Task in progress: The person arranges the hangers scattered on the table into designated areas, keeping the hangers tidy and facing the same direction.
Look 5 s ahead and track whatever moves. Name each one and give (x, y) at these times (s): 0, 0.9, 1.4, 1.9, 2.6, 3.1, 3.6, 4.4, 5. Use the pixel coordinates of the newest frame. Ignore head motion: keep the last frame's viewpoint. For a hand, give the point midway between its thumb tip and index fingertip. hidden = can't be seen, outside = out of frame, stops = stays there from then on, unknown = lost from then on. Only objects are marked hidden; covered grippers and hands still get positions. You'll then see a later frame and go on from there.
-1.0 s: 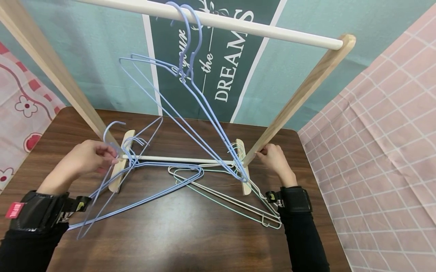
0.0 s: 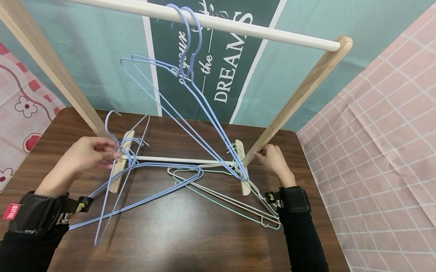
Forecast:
blue wire hanger: (121, 171) (118, 154) (117, 142) (124, 133) (125, 125) (126, 115) (136, 102) (144, 94) (154, 88)
left hand: (119, 153) (116, 150) (115, 137) (122, 126) (124, 116) (126, 107) (139, 99) (153, 86) (163, 76)

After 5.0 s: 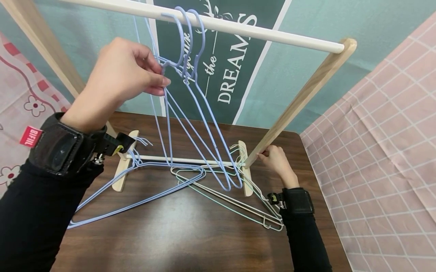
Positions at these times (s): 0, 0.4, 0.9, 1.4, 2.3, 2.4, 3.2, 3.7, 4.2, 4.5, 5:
blue wire hanger: (160, 88) (166, 85) (168, 89) (172, 97) (175, 102) (175, 102) (173, 107) (175, 106) (171, 105) stops
left hand: (169, 77) (173, 72) (172, 73) (171, 75) (173, 77) (173, 78) (171, 79) (172, 81) (166, 87) (157, 93) (144, 111)

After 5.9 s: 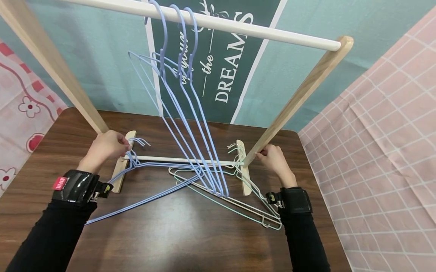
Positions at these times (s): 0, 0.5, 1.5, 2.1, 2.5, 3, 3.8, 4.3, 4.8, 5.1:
left hand: (130, 149) (127, 167) (127, 169) (129, 170) (130, 170) (130, 169) (127, 170) stops

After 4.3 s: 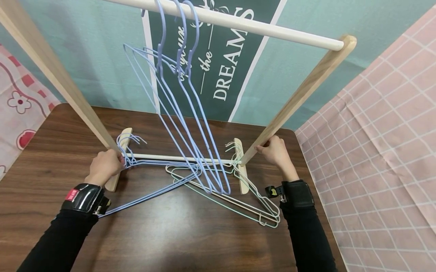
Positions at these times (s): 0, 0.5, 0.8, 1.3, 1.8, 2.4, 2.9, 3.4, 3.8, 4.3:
blue wire hanger: (127, 181) (127, 180) (126, 180) (127, 180) (128, 175) (123, 174) (123, 168) (120, 149) (120, 136) (123, 122)
left hand: (122, 168) (123, 167) (120, 169) (122, 171) (123, 169) (124, 160) (121, 154) (117, 142) (119, 132) (122, 120)

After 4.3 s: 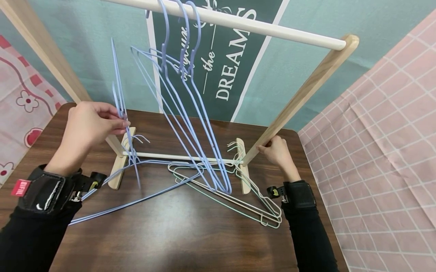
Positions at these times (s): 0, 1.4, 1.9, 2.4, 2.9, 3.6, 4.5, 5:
blue wire hanger: (170, 100) (170, 100) (170, 100) (170, 100) (170, 100) (178, 101) (186, 100) (183, 103)
blue wire hanger: (126, 120) hidden hidden hidden (156, 80) (164, 81) (171, 84) (172, 92)

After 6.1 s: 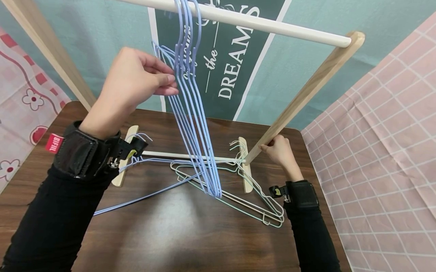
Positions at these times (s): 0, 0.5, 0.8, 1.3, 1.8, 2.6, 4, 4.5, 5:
blue wire hanger: (187, 102) (187, 102) (187, 102) (187, 102) (187, 102) (175, 105) (172, 104) (175, 104) (175, 104)
blue wire hanger: (181, 100) (177, 103) (177, 103) (177, 103) (177, 103) (172, 105) (168, 104) (172, 104) (172, 104)
blue wire hanger: (191, 102) (191, 102) (191, 102) (191, 102) (191, 102) (179, 105) stops
blue wire hanger: (196, 103) (196, 103) (196, 103) (196, 103) (196, 103) (185, 105) stops
left hand: (177, 76) (169, 82) (162, 87) (150, 102) (147, 118) (163, 113) (155, 116) (152, 128) (141, 144)

